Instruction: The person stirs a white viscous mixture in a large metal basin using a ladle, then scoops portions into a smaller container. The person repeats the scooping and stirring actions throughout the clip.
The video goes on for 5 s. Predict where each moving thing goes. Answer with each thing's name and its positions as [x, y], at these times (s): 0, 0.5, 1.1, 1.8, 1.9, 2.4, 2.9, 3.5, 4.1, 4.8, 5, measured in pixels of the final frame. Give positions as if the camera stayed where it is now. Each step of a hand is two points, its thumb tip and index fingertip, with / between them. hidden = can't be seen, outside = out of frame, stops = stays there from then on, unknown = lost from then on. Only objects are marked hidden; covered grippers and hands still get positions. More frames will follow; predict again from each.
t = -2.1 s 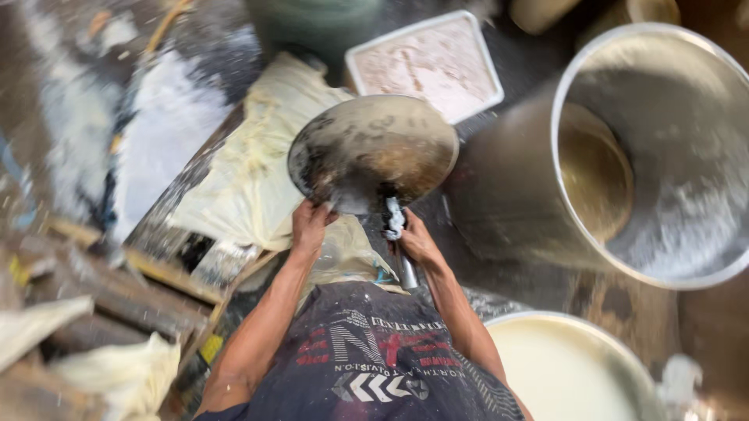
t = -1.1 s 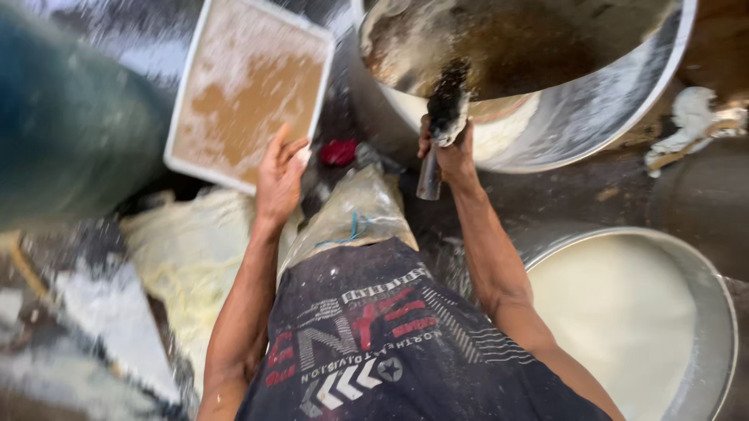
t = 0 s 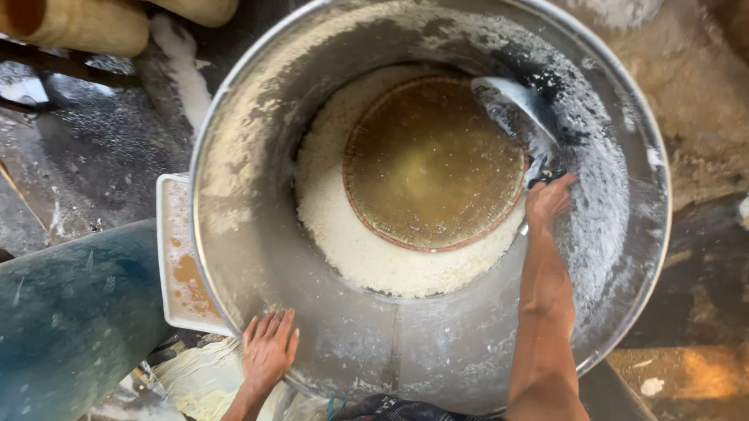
large metal ladle with short handle: [518, 120] [441, 179] [360, 206] [74, 289] outside outside [454, 181] [431, 196] [341, 201] [75, 279] outside
left hand: [295, 331]/[289, 309] [293, 353]/[288, 331] [295, 332]/[286, 315] [199, 417]/[182, 415] [199, 417]/[182, 414] [225, 359]/[200, 342] [295, 331]/[291, 308] [284, 356]/[281, 332] [289, 318]/[281, 298] [111, 379]/[84, 377] [100, 386]/[71, 385]
right hand: [541, 176]/[567, 171] [441, 230]/[439, 230] [409, 273]/[417, 283] [160, 296]/[169, 300] [83, 304]/[99, 307] [11, 292]/outside [470, 244]/[483, 237] [428, 240]/[425, 245] [380, 268]/[382, 275] [161, 294]/[171, 295] [38, 306]/[57, 296]

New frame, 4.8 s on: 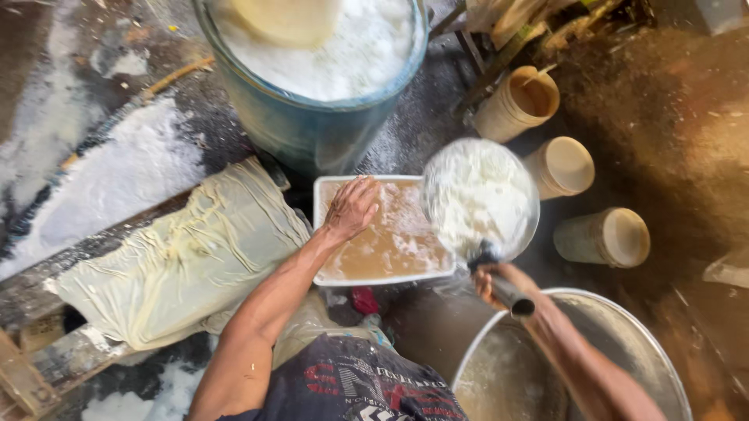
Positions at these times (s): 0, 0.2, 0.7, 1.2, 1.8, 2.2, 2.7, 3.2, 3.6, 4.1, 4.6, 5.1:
large metal ladle with short handle: [480, 201] [453, 116] [639, 264] outside [488, 391] [509, 358] [541, 329] [454, 146] [567, 131] [534, 364] outside [503, 355]
left hand: [375, 209]/[378, 187] [371, 202]/[373, 179] [471, 289]/[489, 276] [448, 337]/[463, 329] [425, 332]/[432, 318] [442, 335]/[449, 324] [438, 314]/[448, 301] [357, 255]/[362, 240] [424, 278]/[435, 266] [449, 324]/[464, 320] [431, 315]/[439, 308] [430, 313]/[439, 307]
right hand: [483, 271]/[476, 273] [476, 187]/[472, 191] [566, 267]/[577, 264] outside [461, 398]/[460, 398] [475, 381]/[474, 381] [516, 384]/[521, 394] [477, 212]/[470, 218] [533, 188]/[541, 181] [501, 397]/[502, 397] outside [472, 365]/[471, 362]

